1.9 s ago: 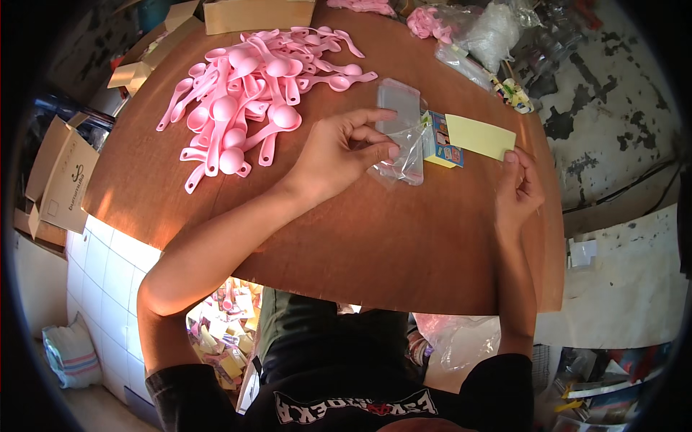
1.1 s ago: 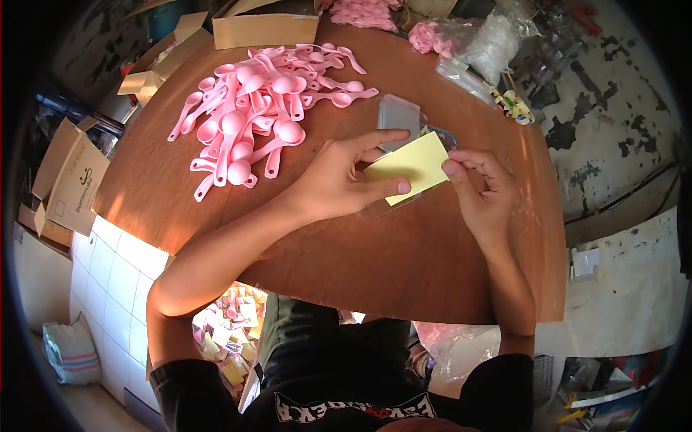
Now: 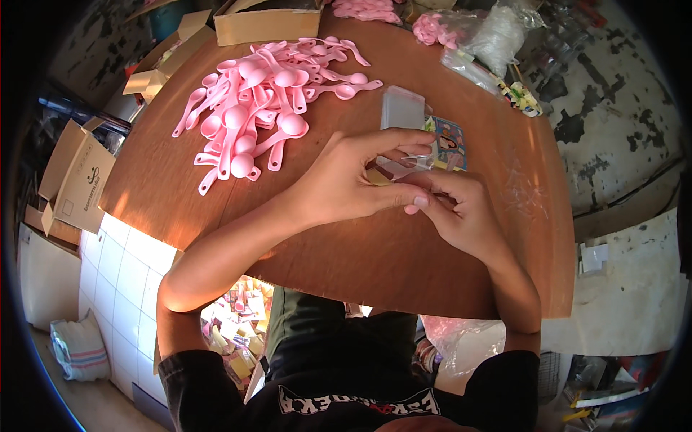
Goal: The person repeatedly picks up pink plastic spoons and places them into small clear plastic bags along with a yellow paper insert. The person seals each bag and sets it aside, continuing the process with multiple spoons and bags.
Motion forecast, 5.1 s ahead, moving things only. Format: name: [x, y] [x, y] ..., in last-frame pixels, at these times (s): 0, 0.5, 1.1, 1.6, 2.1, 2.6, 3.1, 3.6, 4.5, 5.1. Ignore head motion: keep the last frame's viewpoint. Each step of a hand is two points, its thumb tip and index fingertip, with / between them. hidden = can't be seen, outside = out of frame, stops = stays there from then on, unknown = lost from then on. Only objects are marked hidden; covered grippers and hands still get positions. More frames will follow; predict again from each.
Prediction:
yellow paper insert: [377, 176] [370, 207] [369, 206] [367, 204] [369, 208] [369, 209] [370, 211] [439, 155] [363, 246] [357, 259]
clear plastic bag: [400, 167] [391, 188] [388, 183] [388, 183] [385, 193] [386, 193] [387, 195] [459, 146] [385, 220] [374, 240]
pink plastic spoon: [356, 90] [356, 90] [379, 83] [471, 117] [459, 137] [442, 148] [410, 161] [469, 136] [410, 218] [406, 229]
left hand: [415, 185]/[423, 136] [401, 198]/[404, 171] [401, 201]/[405, 174] [401, 195]/[405, 168] [400, 203]/[405, 173] [402, 206]/[406, 169] [404, 203]/[410, 165] [403, 182]/[397, 116] [398, 184]/[411, 164] [391, 205]/[414, 178]
right hand: [412, 201]/[404, 182] [413, 110]/[410, 97] [388, 88]/[384, 84] [498, 113]/[498, 92] [477, 122]/[473, 104] [460, 130]/[456, 112] [431, 141]/[434, 129] [499, 137]/[500, 123] [423, 163]/[425, 151] [427, 181]/[433, 182]

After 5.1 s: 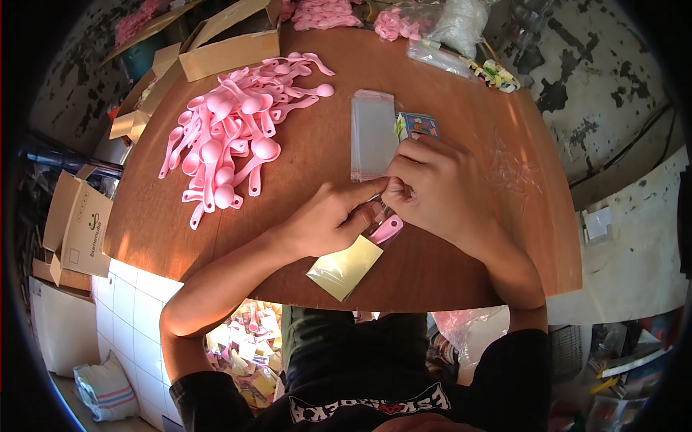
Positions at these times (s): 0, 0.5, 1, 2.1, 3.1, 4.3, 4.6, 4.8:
yellow paper insert: [345, 267] [348, 255] [354, 270] [359, 263] [411, 139] [389, 225] [383, 227] [383, 224]
clear plastic bag: [359, 246] [368, 225] [370, 247] [375, 236] [428, 128] [397, 203] [390, 204] [385, 208]
pink plastic spoon: [383, 232] [381, 218] [390, 234] [388, 227] [428, 132] [399, 193] [391, 193] [389, 188]
left hand: [372, 209]/[389, 179] [359, 198]/[382, 161] [371, 212]/[393, 175] [372, 202]/[384, 161] [369, 199]/[327, 103] [384, 193]/[392, 179] [375, 177]/[384, 174] [370, 170]/[379, 166]
right hand: [401, 180]/[407, 180] [438, 129]/[435, 124] [399, 189]/[407, 180] [527, 150]/[529, 148] [449, 111]/[444, 106] [415, 178]/[407, 173] stops

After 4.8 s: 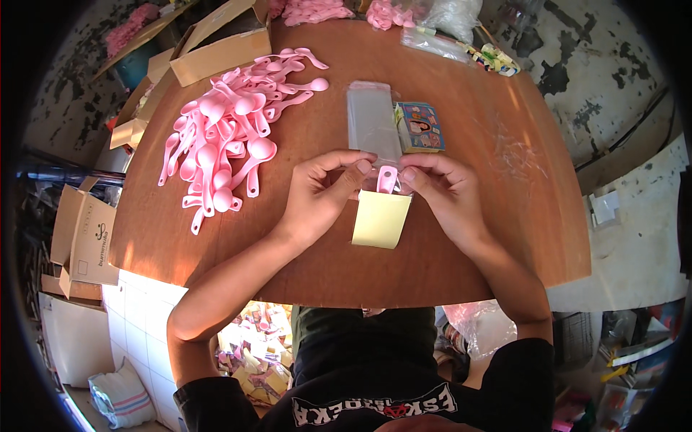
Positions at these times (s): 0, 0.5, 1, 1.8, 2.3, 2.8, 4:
left hand: [365, 166]/[374, 160] [356, 175]/[369, 168] [348, 178]/[364, 174] [275, 345]/[280, 336] [351, 329]/[361, 314] [343, 165]/[357, 146] [346, 177]/[363, 166]
right hand: [407, 172]/[400, 163] [412, 177]/[402, 173] [411, 189]/[399, 185] [399, 180]/[397, 162] [380, 200]/[382, 166] [383, 195]/[387, 162] [395, 176]/[397, 173]

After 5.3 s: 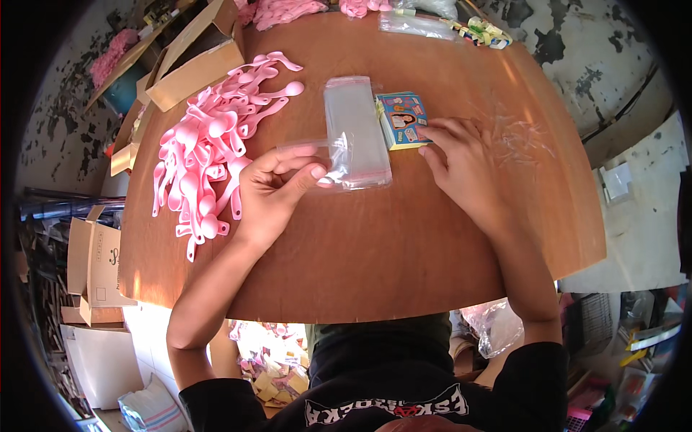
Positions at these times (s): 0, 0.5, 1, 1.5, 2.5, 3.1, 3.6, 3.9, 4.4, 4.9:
yellow paper insert: hidden [449, 99] [369, 174] [354, 191] [348, 197] [344, 207] [341, 222] [340, 230] [336, 226] [333, 246]
clear plastic bag: [327, 162] [323, 176] [334, 203] [350, 198] [355, 201] [343, 213] [346, 221] [347, 224] [350, 207] [347, 230]
left hand: [317, 173]/[316, 153] [319, 165]/[318, 142] [347, 201]/[348, 165] [344, 201]/[342, 160] [352, 207]/[349, 169] [349, 211]/[352, 199] [353, 218]/[360, 203] [356, 220]/[362, 205] [353, 211]/[359, 182] [355, 229]/[366, 197]
right hand: [428, 145]/[427, 129] [481, 116]/[480, 110] [408, 156]/[407, 150] [393, 173]/[389, 164] [385, 189]/[379, 174] [385, 197]/[376, 183] [384, 199]/[372, 188] [382, 206]/[367, 196] [393, 179]/[387, 164] [400, 172]/[393, 159]

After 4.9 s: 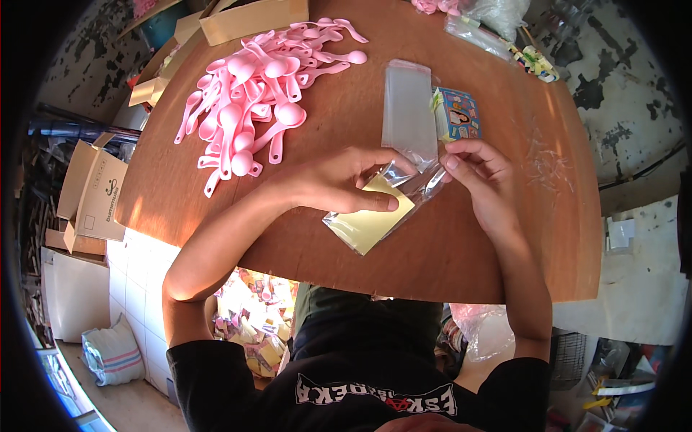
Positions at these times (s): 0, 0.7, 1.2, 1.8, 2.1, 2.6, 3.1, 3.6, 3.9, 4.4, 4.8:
yellow paper insert: [370, 215] [358, 246] [355, 247] [358, 246] [361, 231] [358, 235] [366, 232] [371, 207] [349, 229] [345, 235] [351, 244]
clear plastic bag: [387, 202] [390, 225] [388, 228] [393, 223] [389, 205] [383, 214] [391, 212] [392, 179] [374, 194] [377, 202] [392, 214]
pink plastic spoon: [324, 71] [324, 71] [323, 72] [366, 31] [499, 107] [460, 169] [439, 172] [410, 138] [407, 170] [398, 182] [415, 203]
left hand: [398, 202]/[413, 176] [412, 217]/[414, 219] [411, 224]/[414, 226] [412, 221]/[415, 223] [412, 195]/[418, 195] [408, 201]/[410, 201] [417, 199]/[424, 188] [405, 164]/[418, 150] [406, 180]/[415, 141] [401, 196]/[410, 155] [412, 214]/[436, 162]
right hand: [451, 161]/[447, 148] [394, 114]/[391, 100] [333, 69]/[331, 53] [406, 30]/[405, 24] [548, 115]/[539, 101] [505, 161]/[499, 149] [482, 153]/[487, 142] [428, 127]/[433, 116] [424, 143]/[432, 132] [423, 154]/[427, 150] [464, 155]/[466, 150]

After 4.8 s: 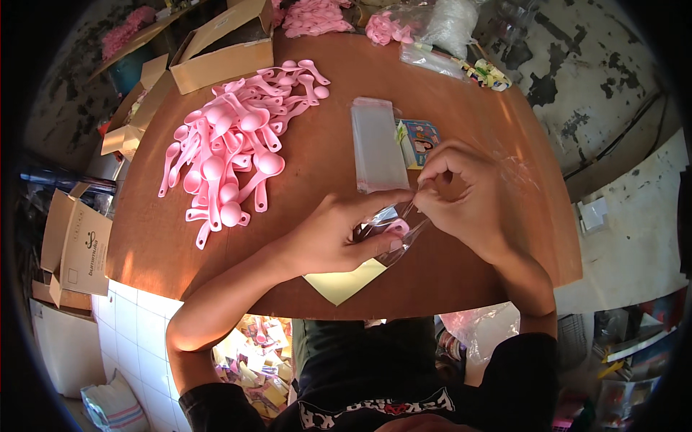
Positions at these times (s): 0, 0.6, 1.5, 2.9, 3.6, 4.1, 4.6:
yellow paper insert: [344, 276] [362, 254] [369, 156] [376, 236] [375, 232] [370, 234] [367, 229]
clear plastic bag: [376, 244] [388, 218] [386, 129] [379, 220] [379, 219] [374, 221] [370, 217]
pink plastic spoon: [395, 231] [388, 199] [385, 134] [389, 200] [387, 197] stops
left hand: [394, 241]/[408, 192] [389, 203]/[390, 162] [358, 174]/[313, 109] [362, 183]/[367, 179] [358, 182]/[365, 173] [348, 185]/[361, 183] [357, 181]/[359, 164]
right hand: [431, 181]/[432, 177] [521, 146]/[523, 141] [440, 71]/[434, 63] [402, 192]/[394, 185] [407, 192]/[401, 189] [406, 197]/[397, 194] [393, 212]/[393, 196]

